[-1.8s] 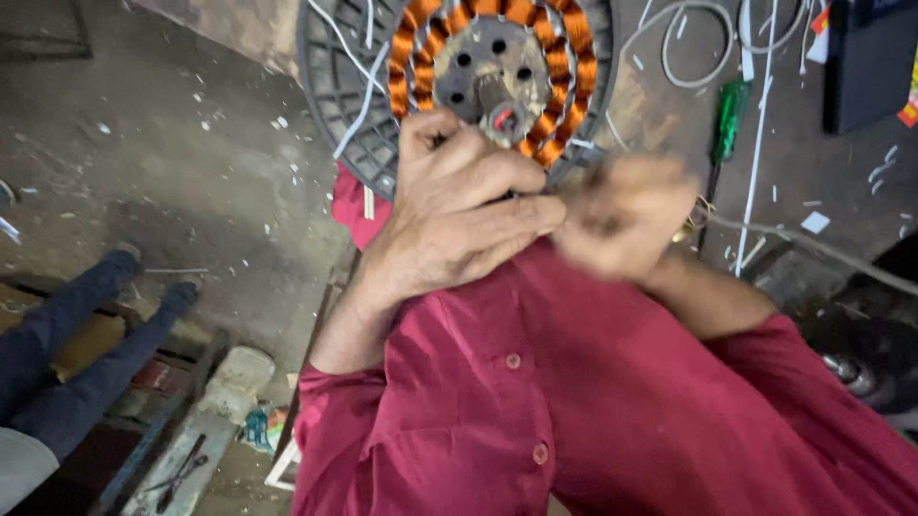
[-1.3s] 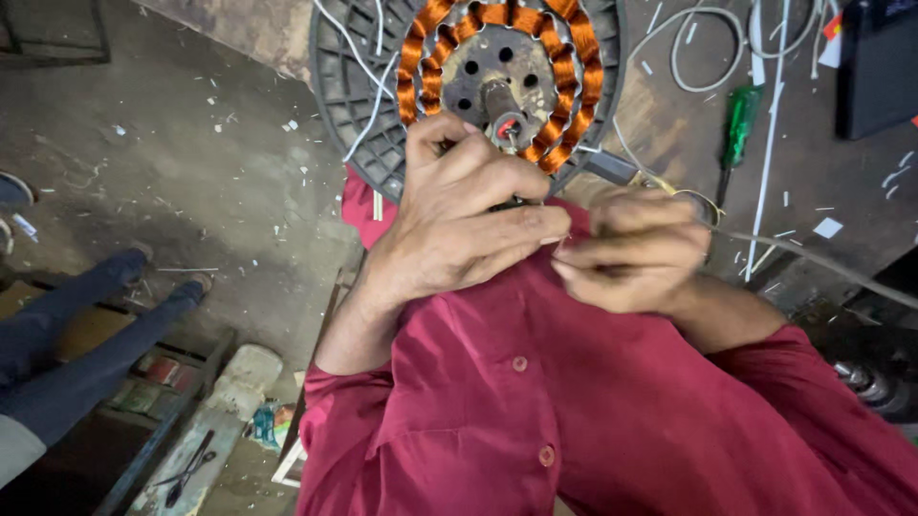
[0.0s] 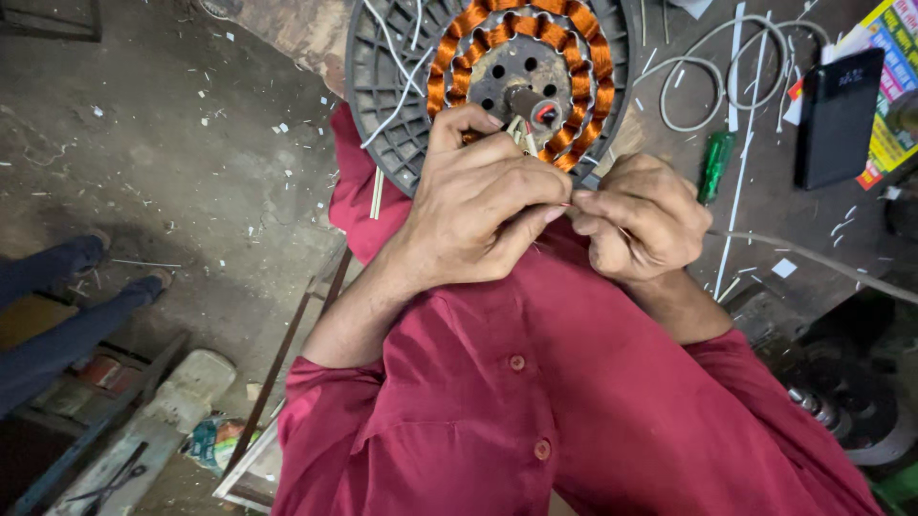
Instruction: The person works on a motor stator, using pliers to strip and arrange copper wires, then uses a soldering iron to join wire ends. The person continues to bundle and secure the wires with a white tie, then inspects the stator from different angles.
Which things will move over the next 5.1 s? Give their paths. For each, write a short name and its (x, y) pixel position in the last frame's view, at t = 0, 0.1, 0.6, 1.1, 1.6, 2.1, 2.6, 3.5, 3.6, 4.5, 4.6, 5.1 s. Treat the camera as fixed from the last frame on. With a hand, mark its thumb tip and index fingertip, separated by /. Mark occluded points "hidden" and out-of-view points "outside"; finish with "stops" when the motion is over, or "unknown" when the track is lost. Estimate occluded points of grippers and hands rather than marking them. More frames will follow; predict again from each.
copper-wound motor stator with lead wires: (519, 86) (517, 87) (511, 92) (513, 81) (521, 65) (517, 81) (510, 88) (507, 91) (506, 89) (510, 90) (511, 88) (522, 78)
left hand: (558, 206)/(555, 194) (557, 206)/(556, 197) (520, 213)/(547, 193) (431, 213)/(394, 111) (451, 200)/(450, 117) (514, 239)/(503, 187) (544, 185)/(542, 162) (541, 191)/(533, 173) (529, 185)/(523, 177) (537, 194)/(541, 182) (535, 198)/(537, 185) (546, 190)/(549, 170)
right hand: (575, 204)/(585, 190) (586, 195)/(592, 185) (771, 282)/(668, 207) (535, 183)/(515, 142) (543, 166)/(540, 155) (550, 164)/(555, 148) (586, 148)/(587, 134) (594, 151)/(604, 148) (600, 148)/(611, 148) (573, 186)/(585, 181) (577, 186)/(589, 181) (588, 161)/(598, 153)

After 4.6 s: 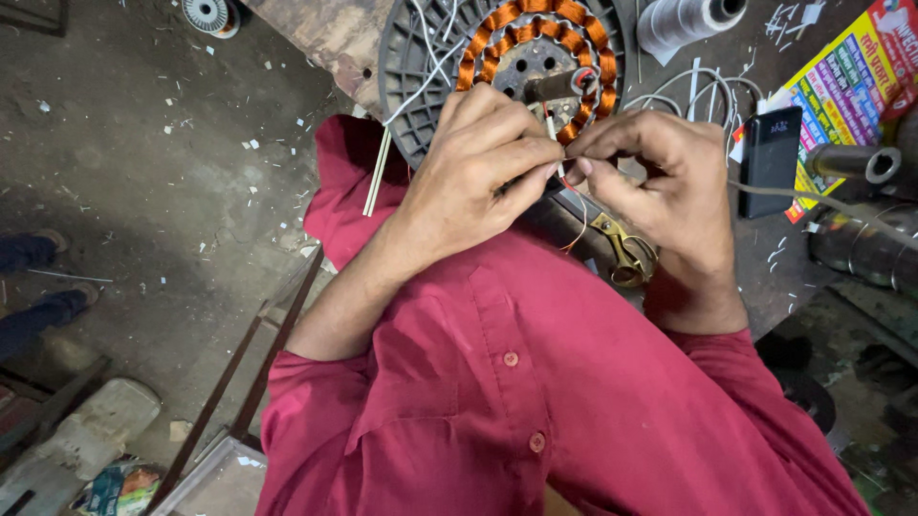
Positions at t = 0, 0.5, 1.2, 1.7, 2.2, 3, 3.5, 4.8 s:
copper-wound motor stator with lead wires: (536, 72) (546, 66) (551, 71) (542, 82) (527, 81) stops
left hand: (549, 171)/(555, 156) (559, 166)/(565, 145) (560, 156)/(565, 140) (560, 170)/(566, 146) (552, 184)/(553, 164) (547, 202)/(556, 178) (551, 207)/(561, 181) (549, 201)/(550, 173)
right hand: (585, 165)/(595, 161) (594, 146)/(602, 140) (598, 148)/(597, 128) (576, 177)/(576, 163) (574, 176)/(583, 171) (582, 183)/(602, 189) (581, 181)/(586, 171) (585, 223)/(596, 150)

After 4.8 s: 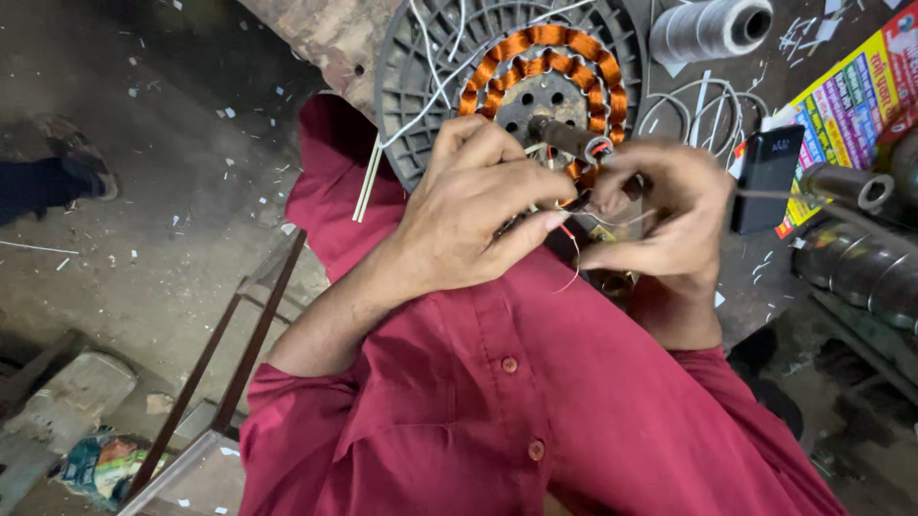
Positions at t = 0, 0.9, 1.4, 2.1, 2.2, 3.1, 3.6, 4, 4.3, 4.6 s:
copper-wound motor stator with lead wires: (542, 107) (545, 115) (547, 108) (572, 109) (572, 109) (567, 105) (560, 102) stops
left hand: (559, 226)/(564, 200) (539, 218)/(549, 192) (550, 214)/(559, 186) (531, 235)/(509, 170) (561, 229)/(565, 179) (593, 191)/(616, 184) (571, 192)/(572, 181) (567, 197)/(576, 187) (559, 196)/(581, 185) (573, 200)/(588, 181)
right hand: (594, 252)/(611, 178) (562, 192)/(579, 184) (629, 221)/(615, 196) (746, 181)/(691, 90) (669, 191)/(674, 165) (623, 213)/(631, 209) (597, 181)/(624, 162) (621, 176)/(629, 171) (706, 171)/(707, 166) (585, 206)/(609, 189)

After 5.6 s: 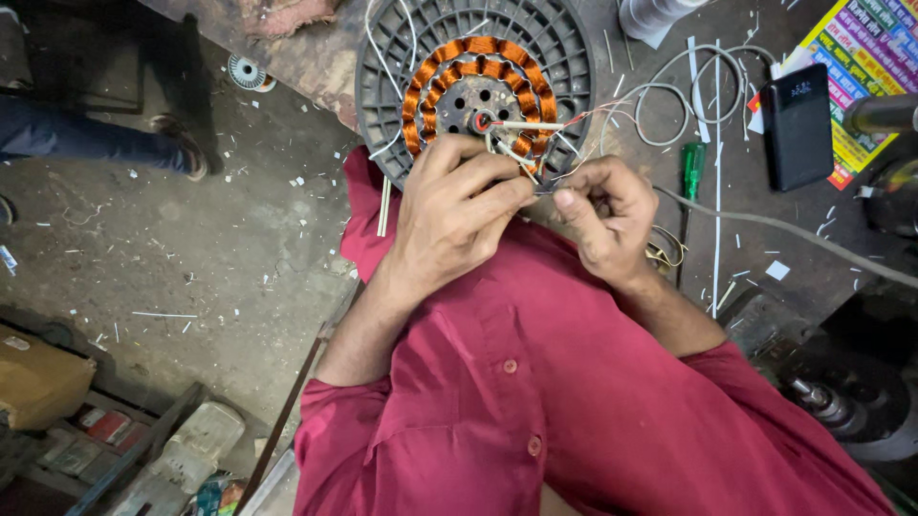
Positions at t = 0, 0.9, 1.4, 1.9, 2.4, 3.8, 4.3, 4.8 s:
left hand: (523, 202)/(528, 187) (525, 195)/(535, 177) (529, 202)/(543, 179) (526, 194)/(546, 172) (522, 198)/(546, 173) (530, 199)/(553, 185) (529, 202)/(549, 189) (531, 204)/(557, 191)
right hand: (562, 189)/(573, 189) (550, 195)/(556, 178) (563, 188)/(577, 191) (565, 164)/(572, 163) (578, 174)/(591, 168) (548, 209)/(556, 207) (566, 202)/(575, 202) (565, 190)/(572, 182)

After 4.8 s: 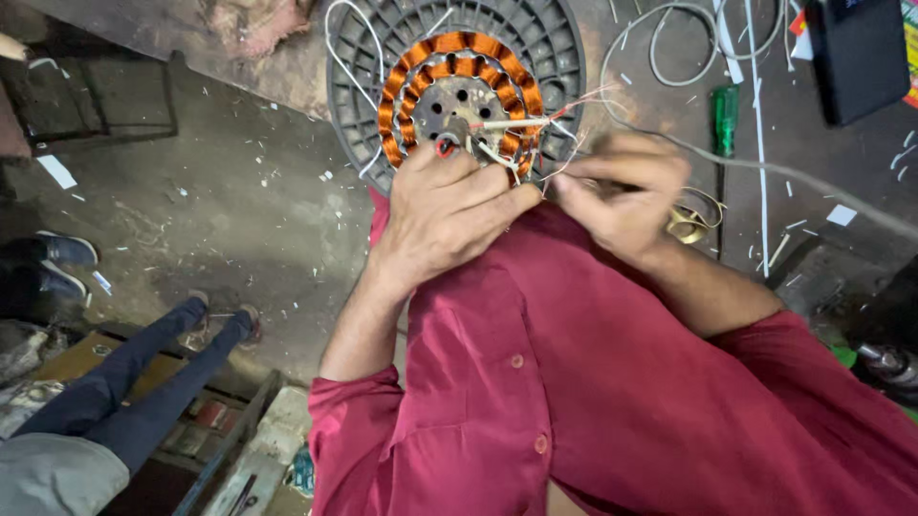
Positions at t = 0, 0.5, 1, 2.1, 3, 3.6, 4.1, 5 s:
copper-wound motor stator with lead wires: (460, 110) (461, 121) (457, 123) (443, 114) (416, 93) (402, 93) (412, 104) (414, 109)
left hand: (518, 207)/(541, 194) (522, 197)/(521, 187) (510, 201)/(509, 194) (472, 199)/(462, 196) (466, 168)/(464, 160) (478, 131)/(477, 114) (491, 143)/(494, 131) (498, 146)/(494, 136)
right hand: (555, 186)/(561, 178) (587, 203)/(595, 177) (541, 185)/(540, 173) (538, 242)/(530, 167) (553, 168)/(563, 164) (530, 160)/(539, 148) (526, 130)/(532, 111) (513, 121)/(518, 113)

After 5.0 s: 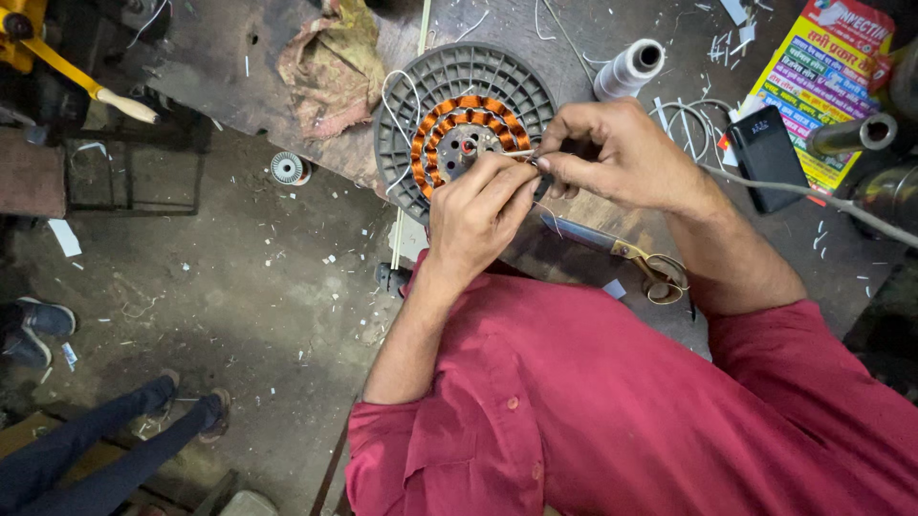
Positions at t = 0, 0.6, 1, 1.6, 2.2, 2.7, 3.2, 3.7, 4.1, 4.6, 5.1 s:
copper-wound motor stator with lead wires: (470, 151) (476, 144) (474, 143) (466, 146) (450, 136) (431, 103) (427, 99) (423, 84) (408, 69) (402, 74) (390, 75)
left hand: (533, 181)/(532, 169) (534, 181)/(542, 167) (538, 195)/(538, 183) (533, 214)/(536, 201) (513, 200)/(514, 188) (493, 177)/(490, 161) (478, 165)/(481, 146) (477, 150)/(478, 133) (462, 143)/(460, 124) (455, 133)/(455, 125) (443, 127)/(417, 94)
right hand: (545, 164)/(549, 161) (559, 201)/(559, 186) (561, 186)/(568, 178) (569, 185)/(577, 181) (552, 204)/(552, 197) (529, 122)/(532, 116) (515, 136)/(513, 138) (509, 94)/(511, 97) (506, 77)/(513, 67) (485, 63)/(490, 36) (463, 116)/(440, 84)

